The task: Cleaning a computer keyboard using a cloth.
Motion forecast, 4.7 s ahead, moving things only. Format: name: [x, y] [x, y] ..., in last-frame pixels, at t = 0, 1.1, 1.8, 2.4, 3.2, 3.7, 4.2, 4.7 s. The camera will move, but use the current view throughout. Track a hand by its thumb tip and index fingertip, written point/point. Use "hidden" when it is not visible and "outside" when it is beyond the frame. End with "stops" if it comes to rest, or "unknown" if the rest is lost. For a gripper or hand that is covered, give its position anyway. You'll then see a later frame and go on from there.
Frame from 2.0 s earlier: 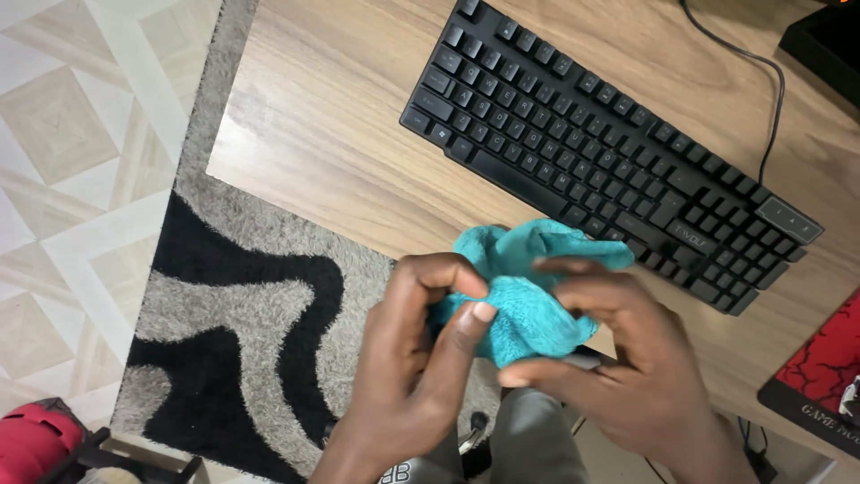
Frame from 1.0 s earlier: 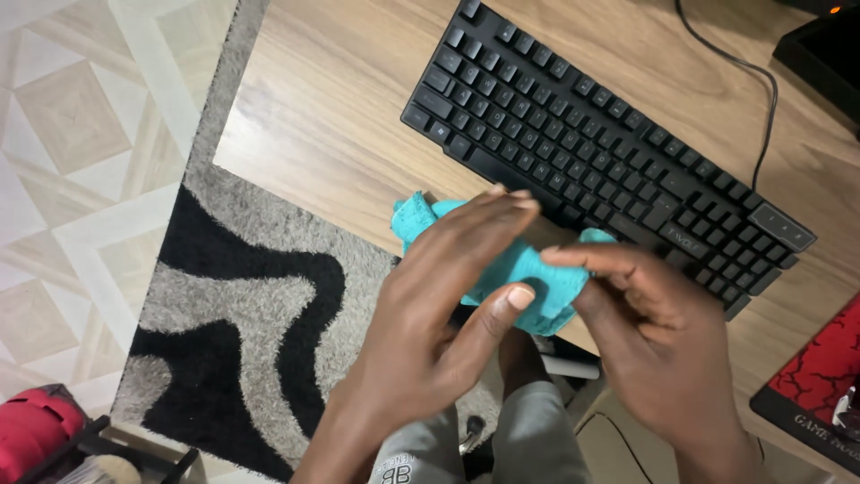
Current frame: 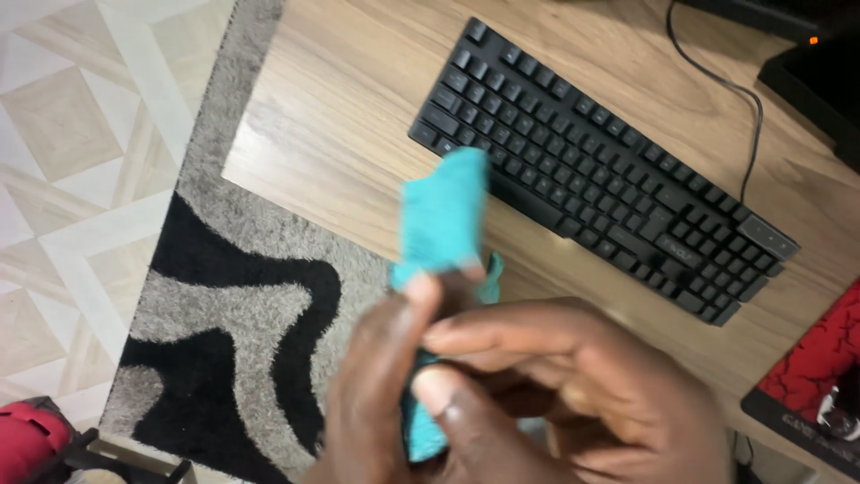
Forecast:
teal cleaning cloth: [443, 255] [446, 178] [467, 171] [486, 178] [480, 180] [480, 177] [482, 181] [489, 190]
left hand: [478, 379]/[433, 306] [532, 192]/[545, 160] [470, 51]/[465, 39] [487, 60]/[487, 43] [482, 57]/[485, 56] [472, 70]/[473, 63] [490, 77]/[491, 65] [496, 77]/[498, 74]
right hand: [444, 416]/[450, 352] [562, 187]/[551, 168] [498, 172]/[548, 29] [500, 180]/[554, 19] [513, 185]/[552, 25] [506, 178]/[551, 27] [505, 178]/[552, 26] [553, 159]/[552, 29]

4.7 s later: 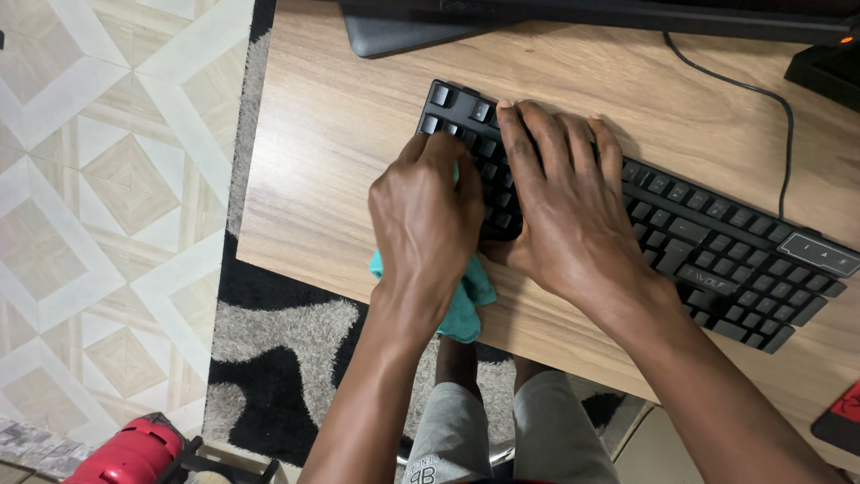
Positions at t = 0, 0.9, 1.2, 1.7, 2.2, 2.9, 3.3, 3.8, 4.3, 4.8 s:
left hand: [456, 172]/[458, 168] [460, 170]/[456, 187] [464, 170]/[460, 173] [461, 173]/[459, 171] [452, 174]/[453, 172] [448, 195]/[445, 182] [454, 196]/[450, 189] [459, 199]/[457, 192] [460, 184]/[460, 185] [456, 189]/[461, 172]
right hand: [539, 226]/[513, 106] [503, 240]/[515, 105] [529, 239]/[515, 104] [516, 236]/[515, 102] [521, 236]/[514, 102] [495, 251]/[511, 104] [529, 235]/[513, 106] [513, 241]/[515, 104] [539, 226]/[514, 104] [537, 221]/[516, 105]

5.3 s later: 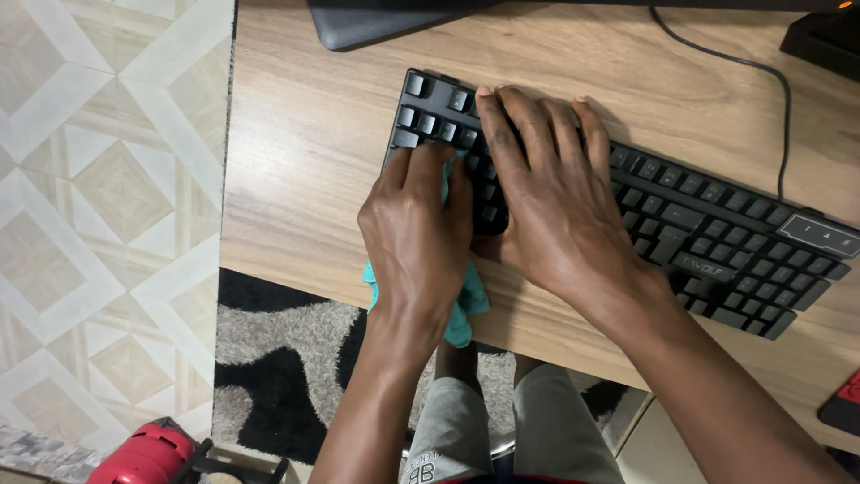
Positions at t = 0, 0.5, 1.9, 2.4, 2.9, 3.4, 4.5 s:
teal cleaning cloth: [462, 293] [468, 295] [468, 294] [463, 273] [485, 297] [498, 292] [502, 298]
left hand: [455, 173]/[451, 157] [463, 172]/[459, 164] [451, 172]/[452, 173] [463, 171]/[460, 157] [491, 190]/[494, 170] [493, 168]/[485, 164] [492, 181]/[495, 183]
right hand: [527, 217]/[492, 90] [527, 209]/[493, 92] [530, 223]/[495, 88] [510, 263]/[545, 98] [542, 257]/[558, 106] [552, 250]/[564, 107] [567, 238]/[565, 108]

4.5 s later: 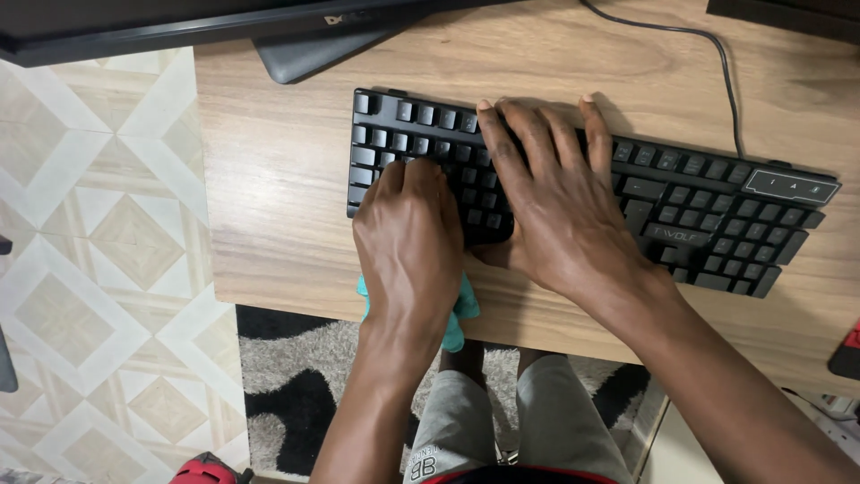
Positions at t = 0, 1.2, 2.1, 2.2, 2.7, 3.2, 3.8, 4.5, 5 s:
teal cleaning cloth: [460, 296] [454, 296] [460, 304] [466, 304] [464, 307] [430, 278] [445, 283] [451, 283] [452, 288]
left hand: [434, 186]/[437, 188] [431, 209]/[422, 200] [436, 207]/[437, 199] [436, 208]/[436, 206] [437, 199]/[439, 202] [398, 203]/[381, 173] [412, 203]/[405, 192] [414, 196]/[409, 193] [418, 191]/[408, 190]
right hand: [524, 228]/[490, 107] [506, 243]/[487, 108] [528, 225]/[488, 111] [528, 225]/[490, 112] [535, 224]/[489, 109] [483, 254]/[489, 103] [492, 257]/[488, 103] [499, 250]/[487, 104] [504, 239]/[488, 105]

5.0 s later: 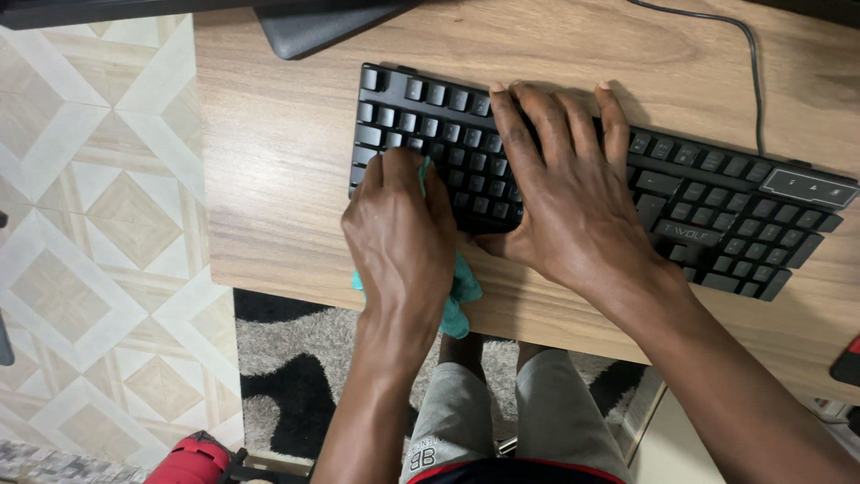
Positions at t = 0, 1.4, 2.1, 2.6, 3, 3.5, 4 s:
teal cleaning cloth: [458, 278] [453, 291] [464, 287] [408, 285] [412, 285] [415, 284] [487, 280]
left hand: [426, 176]/[417, 176] [428, 215]/[424, 206] [472, 188]/[464, 168] [496, 178]/[488, 164] [502, 180]/[492, 170] [504, 180]/[498, 173] [486, 178]/[483, 165]
right hand: [513, 231]/[504, 88] [496, 244]/[498, 94] [530, 267]/[565, 97] [563, 250]/[575, 99] [590, 229]/[575, 102] [592, 229]/[576, 100] [538, 256]/[577, 98]

